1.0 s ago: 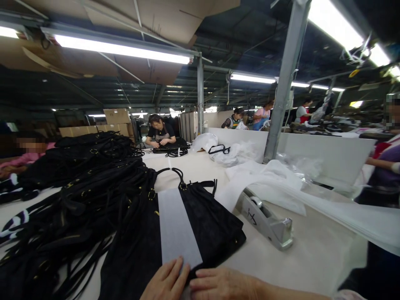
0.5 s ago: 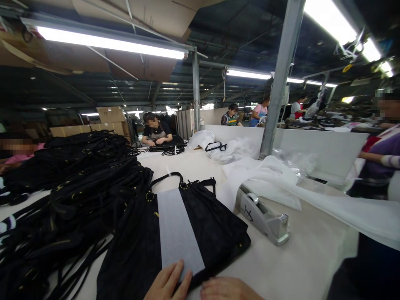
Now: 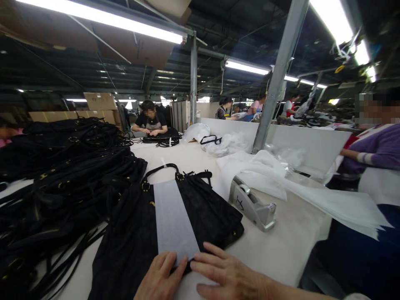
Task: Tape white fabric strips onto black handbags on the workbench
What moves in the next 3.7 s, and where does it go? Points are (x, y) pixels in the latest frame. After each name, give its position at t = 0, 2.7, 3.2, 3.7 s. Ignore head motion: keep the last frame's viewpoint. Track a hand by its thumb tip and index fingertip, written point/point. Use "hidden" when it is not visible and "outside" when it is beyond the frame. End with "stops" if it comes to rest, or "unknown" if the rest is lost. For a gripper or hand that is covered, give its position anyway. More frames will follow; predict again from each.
white fabric strip: (174, 223) hidden hidden (178, 211)
piece of clear tape: hidden (238, 174) (262, 191) (254, 230)
right hand: (206, 294)/(203, 293) (241, 181)/(237, 184) (265, 193)/(268, 195) (254, 242)/(252, 247)

